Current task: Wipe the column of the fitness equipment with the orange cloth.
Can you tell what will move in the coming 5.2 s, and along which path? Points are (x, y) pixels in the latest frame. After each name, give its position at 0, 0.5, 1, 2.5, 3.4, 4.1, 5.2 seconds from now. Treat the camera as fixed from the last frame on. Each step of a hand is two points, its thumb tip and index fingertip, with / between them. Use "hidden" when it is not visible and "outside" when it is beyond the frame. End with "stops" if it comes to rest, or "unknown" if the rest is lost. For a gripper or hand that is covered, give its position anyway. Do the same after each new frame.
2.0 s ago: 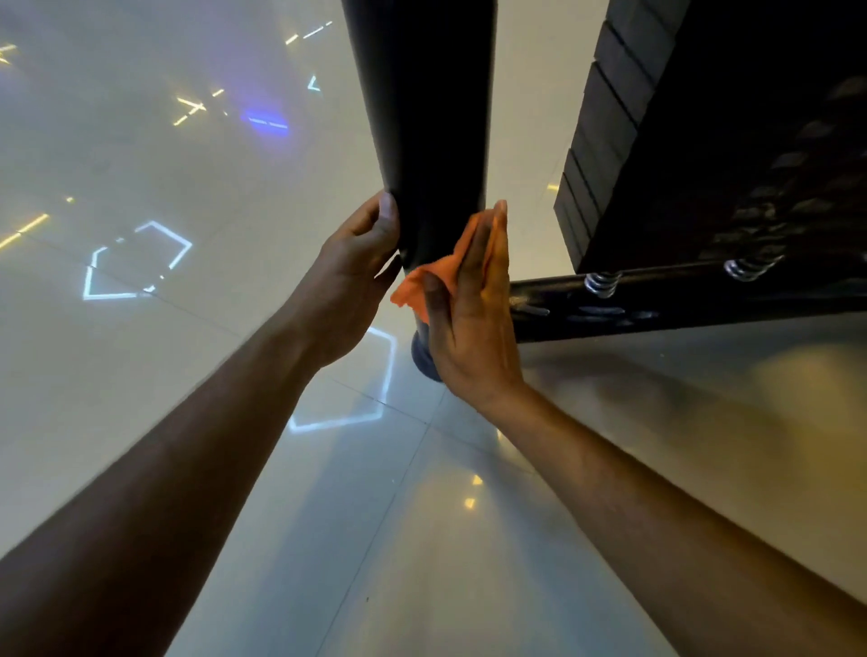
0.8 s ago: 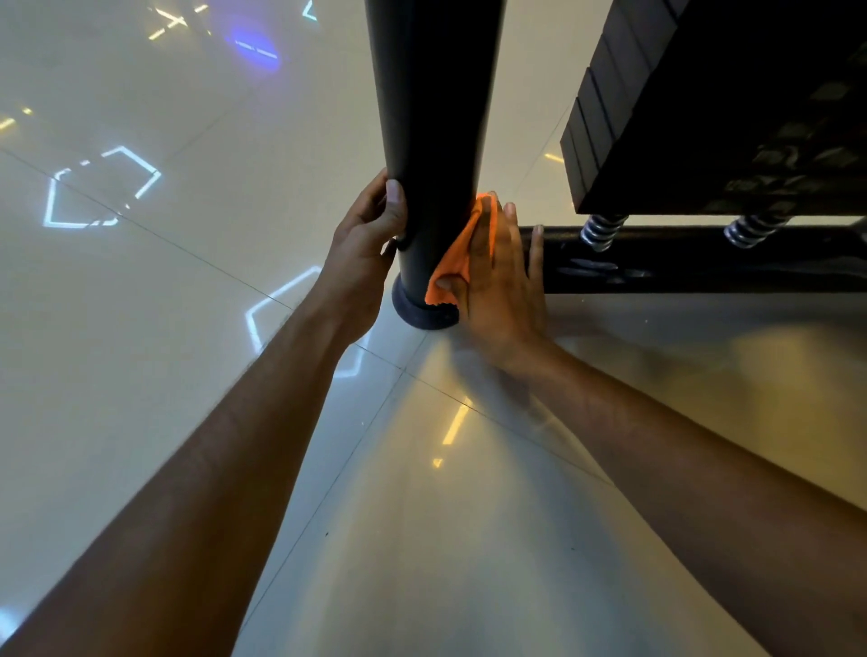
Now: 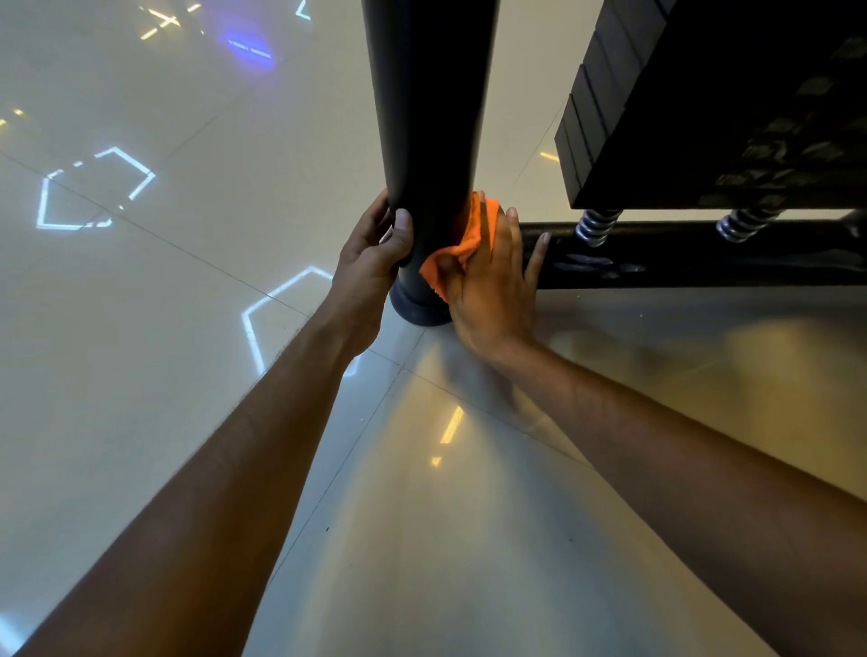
orange cloth: (465, 244) (465, 247) (471, 247) (505, 247) (508, 248) (520, 247) (524, 242)
left hand: (410, 219)/(405, 191) (414, 228)/(401, 199) (414, 235)/(397, 205) (444, 258)/(400, 213) (443, 259)/(400, 214) (444, 257)/(400, 213) (446, 269)/(400, 225)
right hand: (439, 252)/(489, 199) (433, 266)/(487, 201) (455, 273)/(491, 203) (467, 274)/(484, 217) (471, 265)/(494, 214) (499, 278)/(505, 221) (511, 281)/(510, 230)

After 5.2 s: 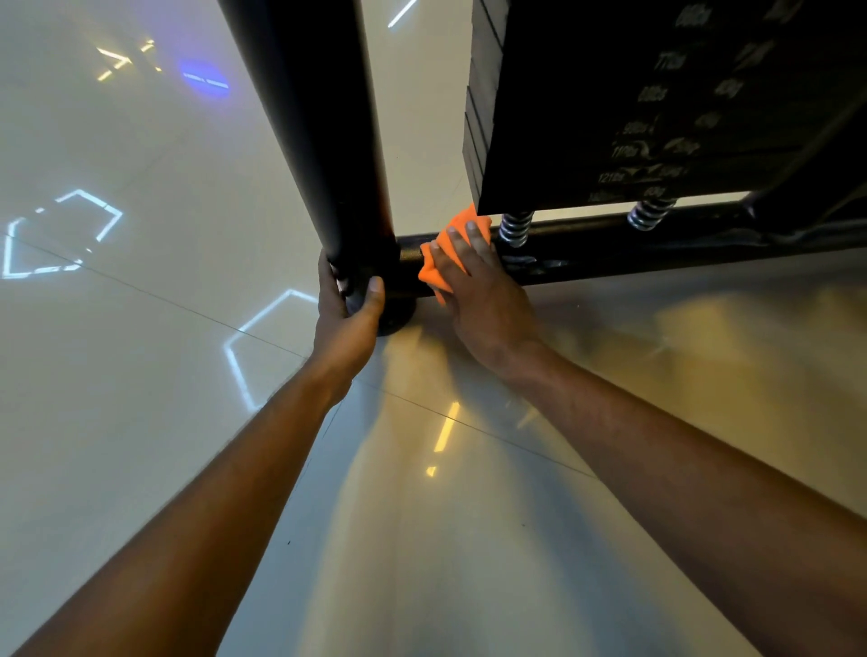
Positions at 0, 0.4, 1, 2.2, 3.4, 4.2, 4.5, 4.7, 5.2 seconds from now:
orange cloth: (454, 249) (514, 302) (565, 250) (545, 245) (560, 245) (570, 240) (586, 245) (569, 248) (605, 244)
left hand: (380, 281)/(335, 244) (461, 291)/(456, 305) (466, 257)/(465, 247) (458, 244)/(470, 233) (491, 261)/(485, 224) (488, 255)/(489, 222) (501, 263)/(489, 223) (503, 264)/(490, 223) (520, 270)/(490, 226)
right hand: (447, 287)/(439, 239) (511, 314)/(495, 278) (532, 276)/(555, 223) (513, 250)/(551, 218) (523, 259)/(552, 217) (541, 247)/(556, 213) (568, 265)/(578, 218) (536, 270)/(551, 223) (592, 278)/(587, 236)

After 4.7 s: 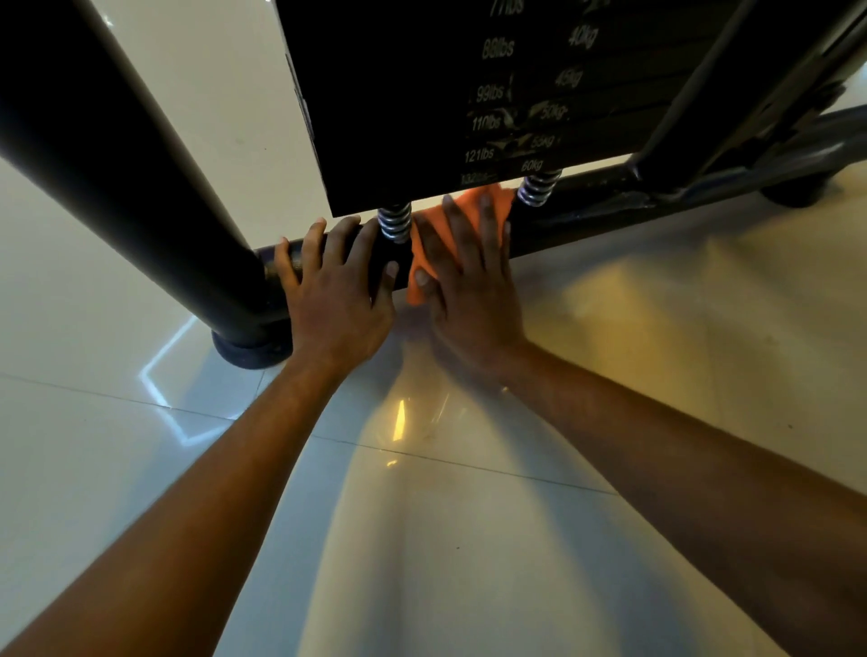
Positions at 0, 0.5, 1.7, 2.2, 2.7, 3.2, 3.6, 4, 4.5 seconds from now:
orange cloth: (458, 236) (494, 228) (592, 205) (580, 209) (615, 196) (601, 198) (591, 199) (608, 192) (672, 209)
left hand: (388, 264)/(366, 218) (407, 269)/(367, 222) (518, 239)/(504, 199) (513, 219)/(507, 183) (524, 226)/(500, 187) (516, 223)/(502, 187) (514, 221)/(500, 186) (516, 223)/(503, 187) (534, 267)/(530, 227)
right hand: (427, 265)/(434, 211) (487, 266)/(474, 220) (572, 235)/(584, 186) (547, 234)/(569, 179) (594, 218)/(614, 167) (557, 216)/(584, 171) (553, 228)/(575, 180) (575, 214)/(590, 170) (659, 228)/(637, 204)

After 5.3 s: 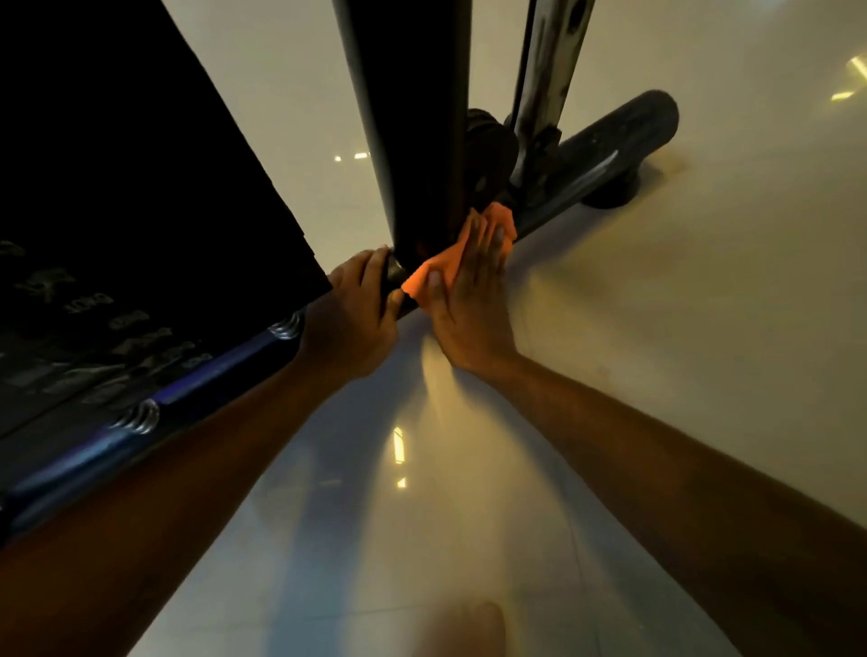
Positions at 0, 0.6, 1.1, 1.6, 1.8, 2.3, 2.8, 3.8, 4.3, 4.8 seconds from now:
orange cloth: (461, 253) (463, 250) (474, 250) (495, 232) (493, 233) (547, 273) (584, 202) (568, 185) (594, 174) (582, 164)
left hand: (395, 290)/(379, 252) (394, 288)/(379, 248) (393, 283)/(379, 247) (416, 277)/(381, 247) (418, 278)/(383, 248) (455, 315)/(435, 273) (523, 231)/(499, 193) (509, 232)/(505, 187) (528, 232)/(509, 188) (545, 212)/(490, 189)
right hand: (434, 267)/(480, 221) (413, 268)/(481, 223) (430, 283)/(484, 223) (463, 267)/(495, 208) (470, 279)/(470, 213) (538, 292)/(527, 256) (564, 225)/(573, 176) (527, 215)/(559, 167) (566, 217)/(585, 149) (555, 198)/(560, 143)

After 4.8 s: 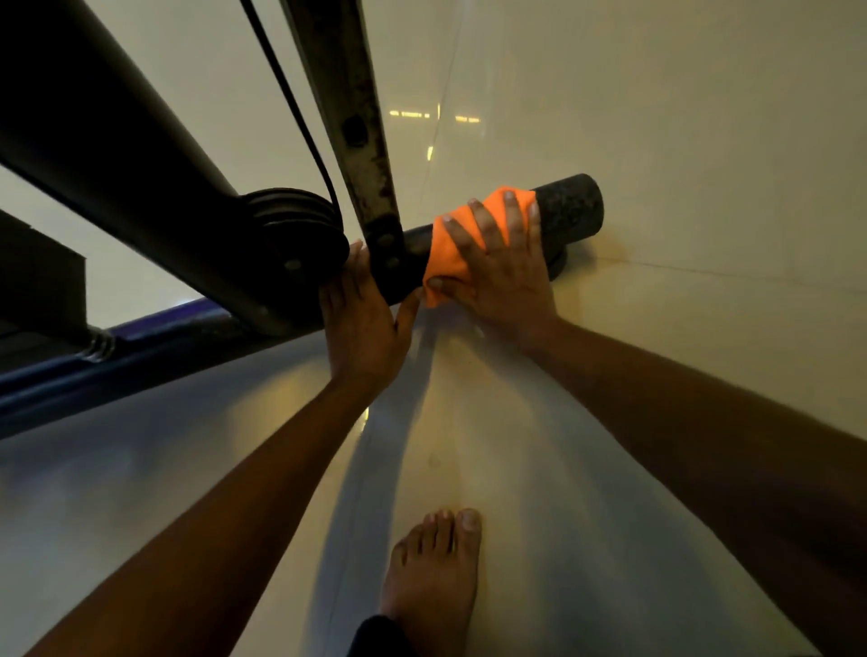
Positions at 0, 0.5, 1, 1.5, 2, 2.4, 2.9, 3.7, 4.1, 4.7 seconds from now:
orange cloth: (478, 240) (491, 231) (546, 223) (552, 214) (551, 215) (558, 210) (547, 211) (499, 231) (490, 238) (501, 232)
left hand: (415, 286)/(361, 247) (419, 281)/(365, 246) (426, 312)/(377, 284) (475, 248)/(475, 218) (480, 244)/(474, 208) (480, 244)/(472, 207) (460, 284)/(465, 233) (392, 288)/(365, 246) (395, 289)/(368, 248) (427, 326)/(401, 297)
right hand: (439, 270)/(461, 211) (464, 263)/(467, 211) (513, 247)/(530, 196) (509, 239)/(515, 193) (526, 237)/(526, 192) (538, 224)/(539, 180) (504, 231)/(508, 192) (455, 246)/(464, 204) (452, 254)/(468, 204) (454, 263)/(461, 213)

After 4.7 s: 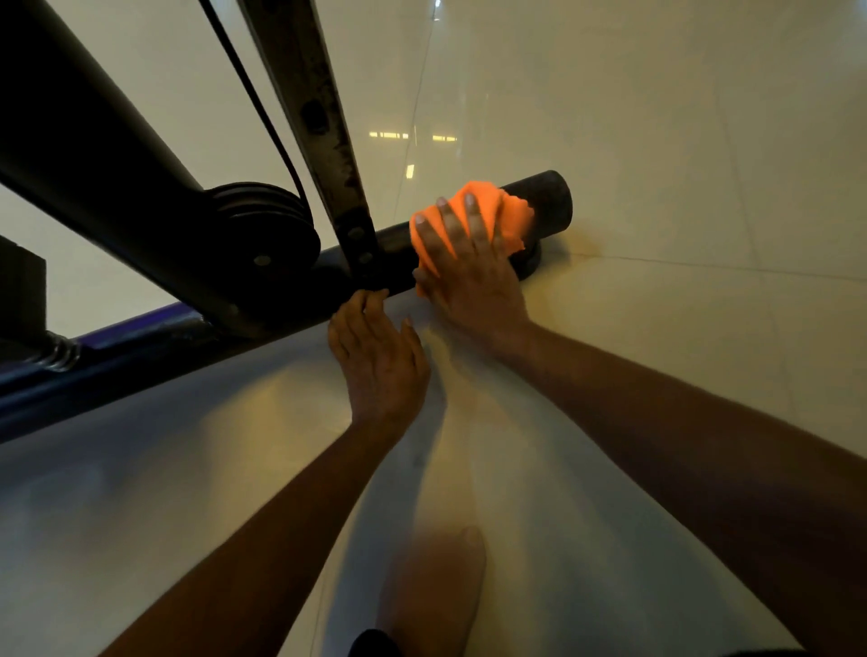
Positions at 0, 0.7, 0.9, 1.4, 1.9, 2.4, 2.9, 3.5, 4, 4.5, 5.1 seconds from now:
orange cloth: (470, 228) (532, 205) (539, 201) (553, 247) hidden hidden hidden hidden hidden hidden hidden
left hand: (401, 324)/(373, 295) (454, 244)/(445, 207) (453, 244)/(445, 204) (467, 265)/(463, 223) (723, 169)/(655, 39) unknown
right hand: (425, 260)/(430, 211) (487, 229)/(491, 187) (509, 214)/(512, 174) (536, 266)/(531, 238) unknown

